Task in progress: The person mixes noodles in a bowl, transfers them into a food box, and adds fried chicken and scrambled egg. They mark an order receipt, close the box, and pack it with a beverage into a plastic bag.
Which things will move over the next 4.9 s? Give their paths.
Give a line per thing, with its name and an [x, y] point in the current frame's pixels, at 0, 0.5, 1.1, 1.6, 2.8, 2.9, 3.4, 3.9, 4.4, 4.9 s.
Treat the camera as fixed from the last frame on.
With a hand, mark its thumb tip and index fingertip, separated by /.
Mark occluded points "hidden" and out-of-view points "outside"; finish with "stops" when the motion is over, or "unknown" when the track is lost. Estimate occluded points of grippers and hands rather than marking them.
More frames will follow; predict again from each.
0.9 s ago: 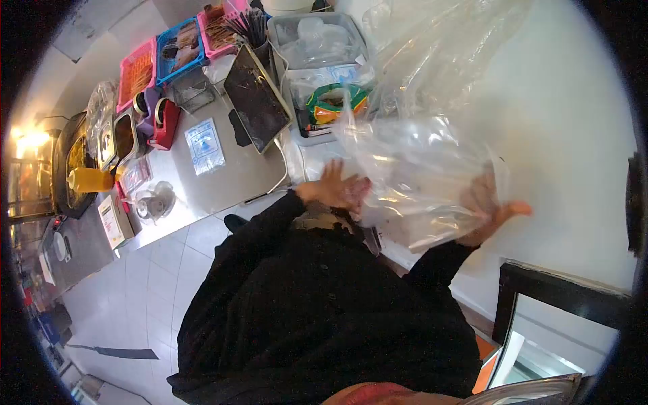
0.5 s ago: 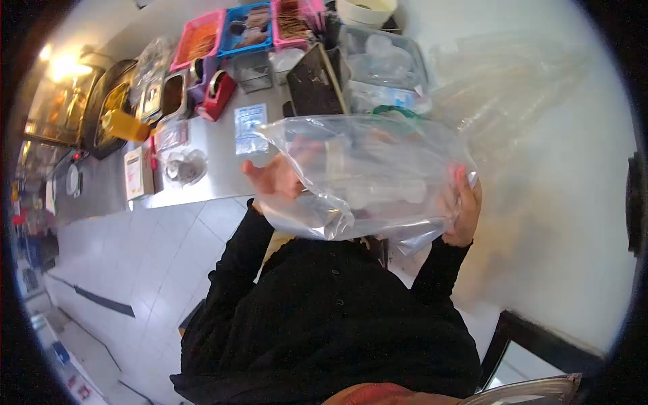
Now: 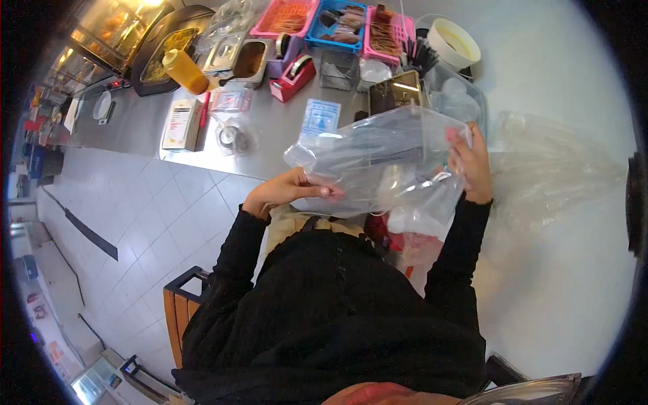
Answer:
large clear plastic bag: [380, 162] [231, 129] [251, 100] [265, 106] [315, 82] [315, 82] [268, 111] [209, 111] [154, 141] [167, 141]
clear disposable plastic glove: hidden hidden hidden hidden [415, 32] [427, 32] [291, 102] [286, 126] [152, 127] hidden
left hand: [330, 190]/[334, 188] [235, 129]/[226, 135] [208, 114]/[207, 96] [247, 119]/[242, 103] [374, 78]/[375, 77] [374, 80]/[372, 81] [272, 101]/[272, 91] [169, 117]/[178, 112] [141, 165]/[140, 153] [150, 164]/[157, 163]
right hand: [455, 131]/[459, 130] [276, 123]/[277, 125] [331, 100]/[338, 102] [372, 68]/[375, 61] [427, 42]/[431, 45] [437, 46]/[438, 47] [301, 114]/[296, 112] [268, 128]/[274, 134] [157, 129]/[155, 127] [180, 117]/[156, 122]

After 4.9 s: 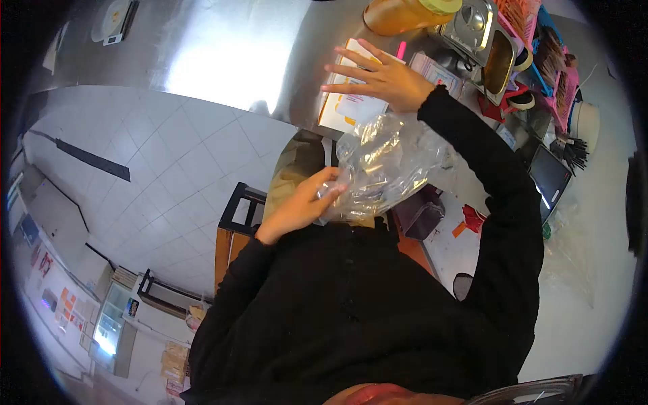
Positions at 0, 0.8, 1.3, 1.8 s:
large clear plastic bag: [390, 165] [318, 128] [331, 122] [334, 131]
white food box with receipt: [354, 93] [345, 113] [347, 112] [350, 94]
left hand: [341, 190]/[342, 178] [268, 84]/[268, 70] [268, 74]/[252, 69] [271, 90]/[251, 72]
right hand: [376, 88]/[328, 86] [359, 156]/[356, 91] [358, 147]/[345, 98] [347, 142]/[350, 86]

